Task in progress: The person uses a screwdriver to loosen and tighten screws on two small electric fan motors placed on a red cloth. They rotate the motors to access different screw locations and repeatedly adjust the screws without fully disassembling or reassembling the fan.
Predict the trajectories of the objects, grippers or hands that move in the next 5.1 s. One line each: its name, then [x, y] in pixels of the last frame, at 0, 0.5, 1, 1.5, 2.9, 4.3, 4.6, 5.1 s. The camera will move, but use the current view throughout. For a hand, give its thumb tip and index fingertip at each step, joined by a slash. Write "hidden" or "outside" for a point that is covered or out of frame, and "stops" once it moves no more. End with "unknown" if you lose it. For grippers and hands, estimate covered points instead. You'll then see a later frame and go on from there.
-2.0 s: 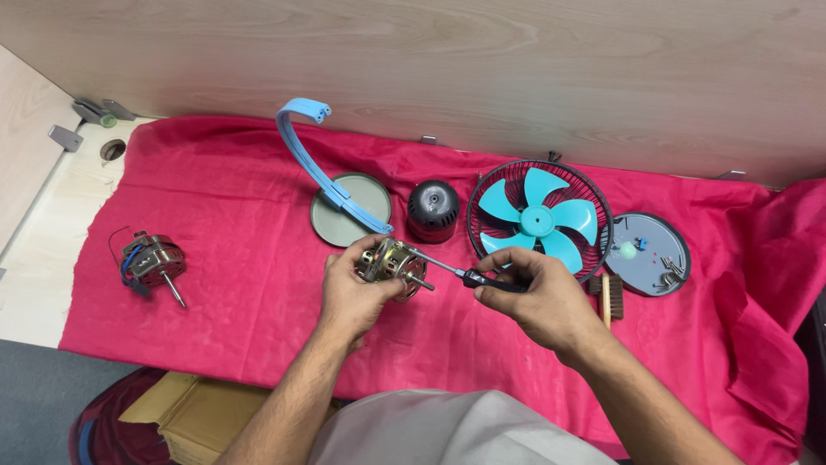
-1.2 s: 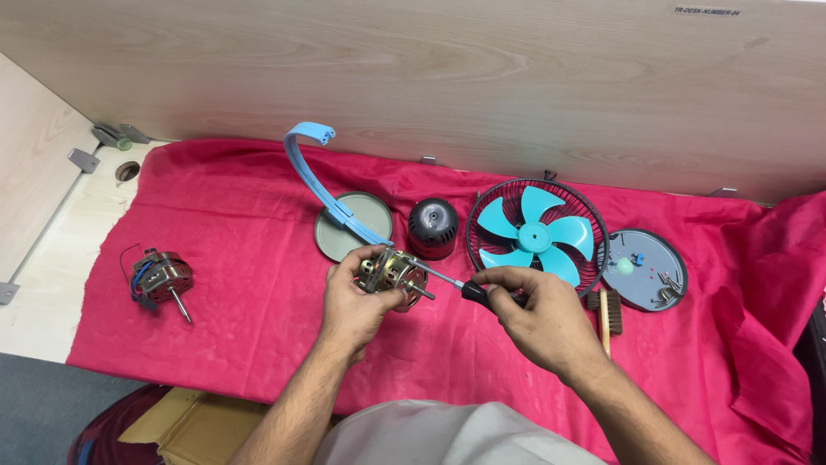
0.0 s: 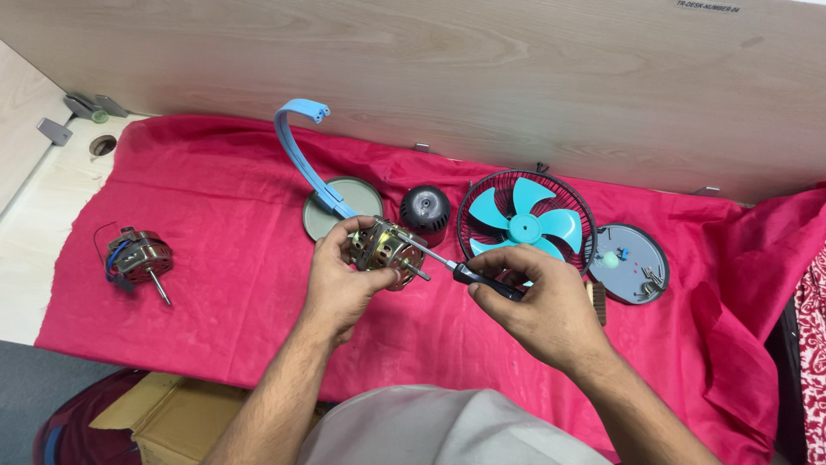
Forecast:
brass-colored fan motor without wires: [386, 253] [388, 257] [394, 267] [394, 262] [393, 270] [396, 252] [390, 262] [395, 281]
black-handled screwdriver: [462, 271] [467, 283] [468, 285] [469, 281] [469, 284] [472, 296] [472, 310] [435, 258]
left hand: [397, 276]/[376, 222] [395, 277]/[380, 229] [399, 283]/[386, 239] [400, 280]/[390, 235] [397, 284]/[390, 243] [406, 279]/[391, 227] [400, 284]/[383, 238] [411, 302]/[396, 254]
right hand: [471, 290]/[471, 268] [500, 267]/[472, 288] [481, 303]/[486, 282] [483, 289]/[492, 278] [484, 285]/[489, 301] [468, 313]/[476, 306] [469, 327]/[476, 320] [414, 273]/[422, 267]

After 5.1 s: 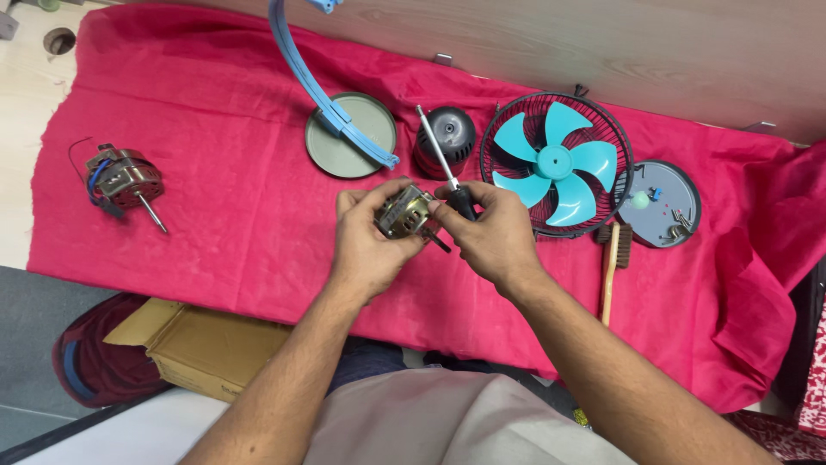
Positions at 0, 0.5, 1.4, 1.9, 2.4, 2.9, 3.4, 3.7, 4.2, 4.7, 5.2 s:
brass-colored fan motor without wires: [405, 213] [403, 247] [402, 271] [398, 274] [398, 275] [396, 275] [393, 271] [397, 265] [380, 256] stops
black-handled screwdriver: [456, 189] [425, 226] [426, 240] [421, 244] [423, 246] [421, 247] [425, 250] [458, 263] [479, 257] [580, 256] [681, 263]
long motor screw: hidden hidden hidden hidden hidden hidden hidden [431, 270] [481, 262] [532, 253] [652, 207]
left hand: [424, 237]/[407, 182] [403, 271]/[406, 223] [394, 244]/[396, 238] [394, 240]/[392, 236] [404, 235]/[398, 235] [403, 234]/[388, 236] [394, 256]/[385, 251] [404, 243]/[389, 241] [471, 245]/[467, 253] [530, 237]/[526, 241] [625, 173]/[620, 182]
right hand: [432, 206]/[438, 198] [426, 240]/[439, 238] [418, 255]/[423, 251] [413, 259]/[420, 254] [414, 259]/[419, 256] [413, 260]/[419, 256] [416, 266]/[426, 262] [443, 279]/[450, 285] [465, 272]/[466, 278] [558, 259]/[556, 258] [658, 258]/[658, 258]

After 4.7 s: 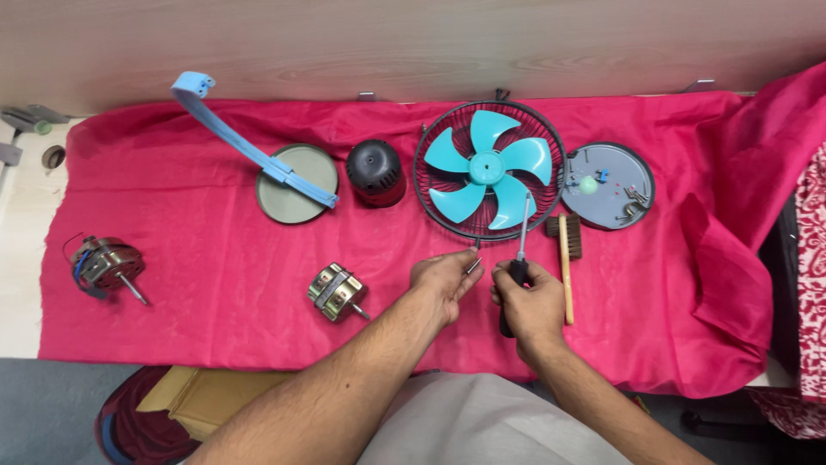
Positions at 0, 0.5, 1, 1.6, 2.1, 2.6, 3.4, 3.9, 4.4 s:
brass-colored fan motor without wires: [337, 292] [337, 292] [337, 292] [343, 287] [349, 293] [359, 298] [382, 279] [401, 292] [381, 294]
black-handled screwdriver: [519, 262] [640, 251] [587, 248] [447, 297] [424, 298] [410, 298] [417, 270] [437, 274] [416, 252]
long motor screw: [472, 267] [586, 200] stops
left hand: [473, 251]/[472, 255] [560, 169]/[567, 178] [391, 236]/[395, 230] [354, 307]/[327, 259] [346, 296]/[332, 264] [342, 297]/[350, 279] [338, 281]/[356, 276] [365, 297]/[374, 298] [377, 270]/[396, 270]
right hand: [496, 269]/[497, 268] [614, 249]/[616, 249] [565, 247]/[564, 248] [432, 306]/[443, 322] [399, 305]/[407, 313] [381, 305]/[393, 303] [394, 278]/[402, 280] [412, 289]/[419, 288] [392, 290]/[396, 268]

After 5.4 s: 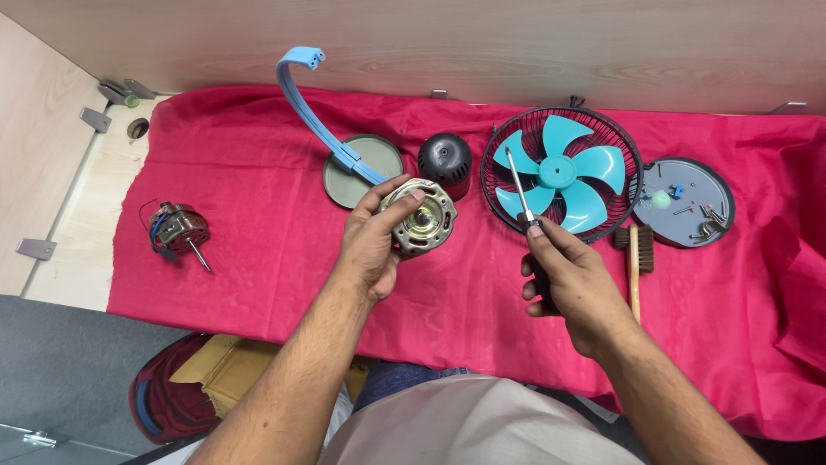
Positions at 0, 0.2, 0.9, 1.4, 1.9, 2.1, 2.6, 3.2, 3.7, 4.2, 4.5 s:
brass-colored fan motor without wires: [418, 216] [419, 212] [416, 217] [412, 229] [408, 230] [407, 232] [405, 238] [410, 236] [401, 245] [400, 258] [411, 268]
black-handled screwdriver: [530, 222] [530, 229] [504, 235] [492, 248] [489, 257] [484, 260] [485, 264] [487, 267] [473, 269] [464, 276] [456, 275]
left hand: [416, 195]/[410, 177] [418, 191]/[409, 171] [426, 209]/[410, 174] [428, 232]/[412, 190] [428, 239]/[411, 193] [428, 242]/[411, 196] [424, 245]/[405, 204] [432, 246]/[410, 207] [418, 250]/[398, 217] [412, 260]/[405, 233] [420, 268]/[415, 236]
right hand: [532, 232]/[518, 227] [521, 257]/[529, 249] [525, 264]/[511, 230] [516, 271]/[498, 249] [521, 265]/[498, 264] [516, 267]/[493, 268] [516, 271]/[494, 272] [511, 280]/[489, 275] [506, 278]/[477, 266] [504, 268]/[485, 300] [461, 293]/[473, 276]

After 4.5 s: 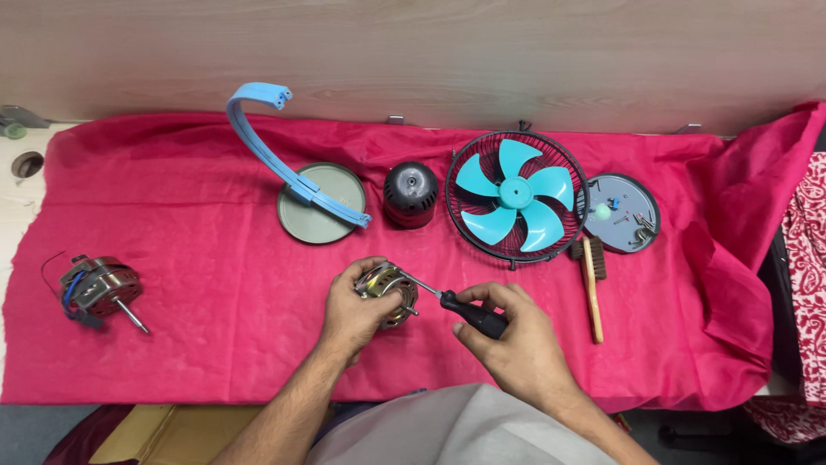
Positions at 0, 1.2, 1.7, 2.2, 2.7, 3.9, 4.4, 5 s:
brass-colored fan motor without wires: [387, 294] [390, 311] [396, 311] [397, 315] stops
black-handled screwdriver: [448, 300] [441, 307] [452, 303] [450, 307] [455, 310] [455, 312] [447, 309] [459, 316]
left hand: [398, 294]/[385, 260] [403, 313]/[387, 285] [407, 312]/[385, 282] [409, 318]/[392, 291] [408, 315]/[397, 294] [409, 315]/[399, 291] stops
right hand: [459, 319]/[464, 298] [454, 331]/[451, 308] [465, 317]/[471, 297] [466, 319]/[464, 291] [466, 323]/[464, 305] [481, 309]/[479, 317] [457, 320]/[457, 300] [480, 311]/[484, 315]

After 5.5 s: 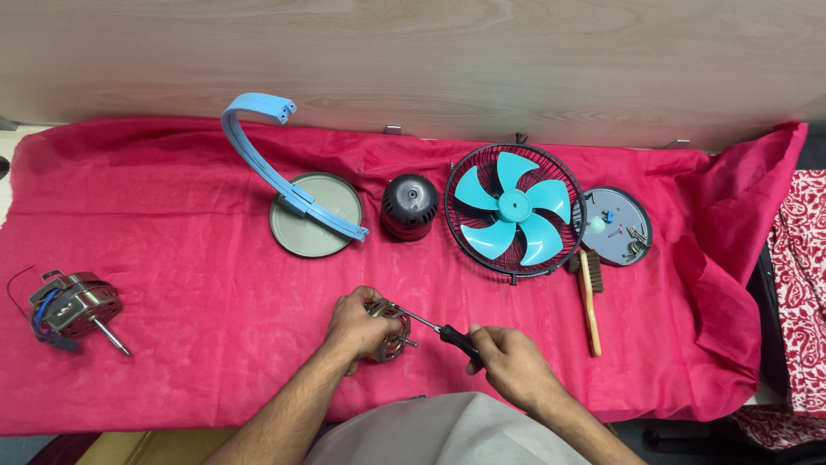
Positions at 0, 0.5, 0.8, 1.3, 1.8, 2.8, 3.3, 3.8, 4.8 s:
right hand: [468, 330]/[471, 359] [463, 346]/[466, 338] [480, 321]/[465, 349] [477, 320]/[472, 356] [472, 323]/[472, 354] [476, 329]/[466, 344] [478, 324]/[476, 333] [465, 350]/[469, 338] [472, 340]/[470, 336]

